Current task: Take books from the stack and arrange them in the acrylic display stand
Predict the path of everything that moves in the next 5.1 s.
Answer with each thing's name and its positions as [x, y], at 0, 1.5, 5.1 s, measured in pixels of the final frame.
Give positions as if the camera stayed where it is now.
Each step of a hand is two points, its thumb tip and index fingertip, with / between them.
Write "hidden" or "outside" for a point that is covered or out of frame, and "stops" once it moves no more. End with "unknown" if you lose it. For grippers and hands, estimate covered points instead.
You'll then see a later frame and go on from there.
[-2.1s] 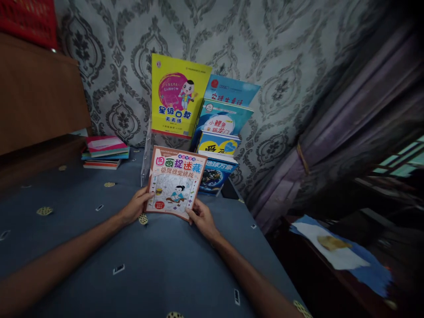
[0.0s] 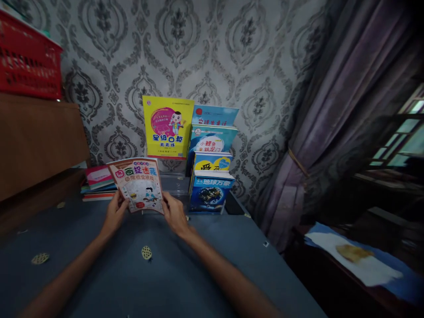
brown-bordered picture puzzle book: [139, 185] [155, 184] [167, 144]
left hand: [131, 197]/[129, 191] [144, 192]/[143, 191] [150, 156]/[153, 145]
right hand: [162, 201]/[156, 198] [184, 189]/[179, 193] [186, 145]/[182, 140]

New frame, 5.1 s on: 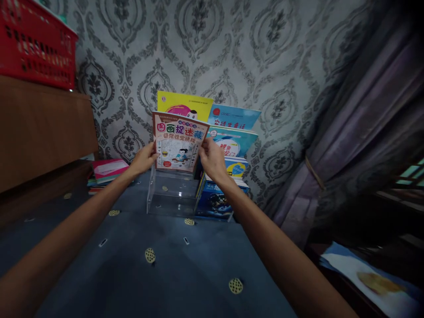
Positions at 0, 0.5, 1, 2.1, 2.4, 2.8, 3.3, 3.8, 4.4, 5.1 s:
brown-bordered picture puzzle book: [178, 144] [177, 147] [177, 149] [178, 148] [178, 148] [178, 148] [179, 149] [180, 150] stops
left hand: [159, 155]/[163, 144] [157, 150]/[156, 147] [157, 148]/[156, 149] [157, 147]/[157, 143] [157, 144]/[157, 145] [156, 142]/[157, 146] [158, 143]/[159, 147] [156, 145]/[158, 148] [156, 147]/[158, 150] [155, 149]/[156, 154]

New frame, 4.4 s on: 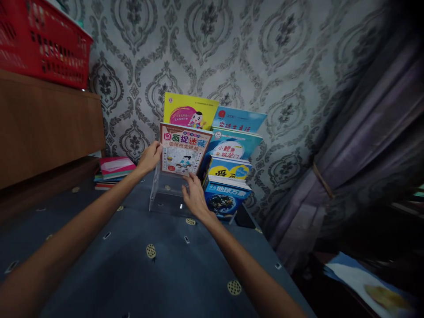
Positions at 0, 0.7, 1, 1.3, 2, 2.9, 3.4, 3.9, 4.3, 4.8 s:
pink picture puzzle book: [117, 164] [117, 164] [117, 164] [117, 164] [117, 164] [117, 164] [117, 164] [118, 165] [117, 167] [118, 174]
left hand: [161, 146]/[163, 149] [160, 148]/[162, 153] [160, 148]/[162, 153] [160, 143]/[161, 150] [160, 144]/[160, 151] [157, 155]/[160, 154] [120, 176]/[122, 171] [114, 178]/[115, 172] [109, 178]/[115, 177] [104, 193]/[112, 188]
right hand: [183, 186]/[180, 177] [182, 191]/[180, 182] [182, 192]/[178, 183] [186, 184]/[182, 175] [187, 173]/[184, 164] [187, 180]/[184, 171] [172, 221]/[164, 213] [170, 230]/[164, 225] [170, 231]/[163, 227] [169, 234]/[162, 231]

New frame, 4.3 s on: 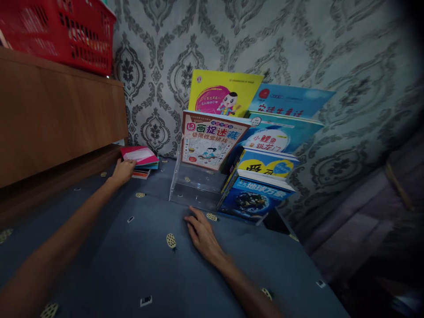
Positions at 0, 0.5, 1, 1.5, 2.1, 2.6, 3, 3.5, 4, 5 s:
pink picture puzzle book: [139, 155] [140, 163] [136, 186] [154, 233] [153, 235] [156, 243] [197, 280] [223, 277] [223, 269] [225, 264]
left hand: [131, 166]/[136, 165] [127, 180]/[134, 176] [121, 210]/[128, 207] [151, 262]/[157, 264] [134, 203]/[133, 199] [137, 210]/[137, 206] [163, 231]/[162, 227] [182, 235]/[182, 235] [183, 235]/[192, 231] [183, 235]/[191, 228]
right hand: [190, 224]/[183, 219] [189, 227]/[182, 223] [188, 232]/[181, 226] [201, 249]/[192, 239] [209, 259]/[199, 246] [206, 249]/[200, 235] [213, 245]/[207, 229] [231, 241]/[224, 230] [201, 256]/[195, 236] [240, 253]/[232, 237]

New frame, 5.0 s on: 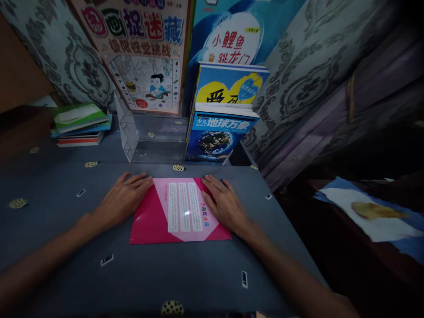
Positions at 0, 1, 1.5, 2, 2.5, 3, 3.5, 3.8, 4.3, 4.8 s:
left hand: [146, 193]/[156, 184] [112, 249]/[138, 246] [160, 247]/[180, 249] [215, 247]/[230, 247] [169, 226]/[178, 228] [170, 228]/[185, 226] [158, 196]/[165, 185] [154, 192]/[164, 182] [144, 192]/[152, 182] [143, 193]/[153, 186]
right hand: [204, 192]/[199, 180] [203, 193]/[199, 181] [204, 193]/[199, 182] [212, 183]/[203, 178] [164, 224]/[156, 203] [192, 198]/[185, 182] [194, 196]/[187, 185] [182, 204]/[174, 196] [159, 207]/[154, 194] [204, 201]/[196, 189]

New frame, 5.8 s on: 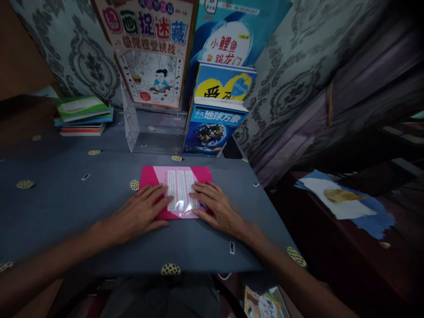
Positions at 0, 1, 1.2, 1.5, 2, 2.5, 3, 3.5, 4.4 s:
pink picture puzzle book: [177, 191] [173, 186] [171, 194] [171, 200] [171, 202] [170, 200] stops
left hand: [169, 221]/[173, 199] [151, 174]/[153, 177] [149, 187]/[144, 197] [146, 171]/[148, 175] [150, 174]/[157, 173] [151, 174]/[157, 171] [186, 179]/[190, 175] [192, 238]/[206, 238] [144, 179]/[155, 175]
right hand: [194, 209]/[188, 197] [208, 151]/[210, 142] [190, 157]/[195, 148] [188, 167]/[193, 153] [157, 173]/[143, 156] [199, 175]/[188, 161] [202, 174]/[192, 161] [197, 175]/[190, 164] [196, 175]/[190, 166]

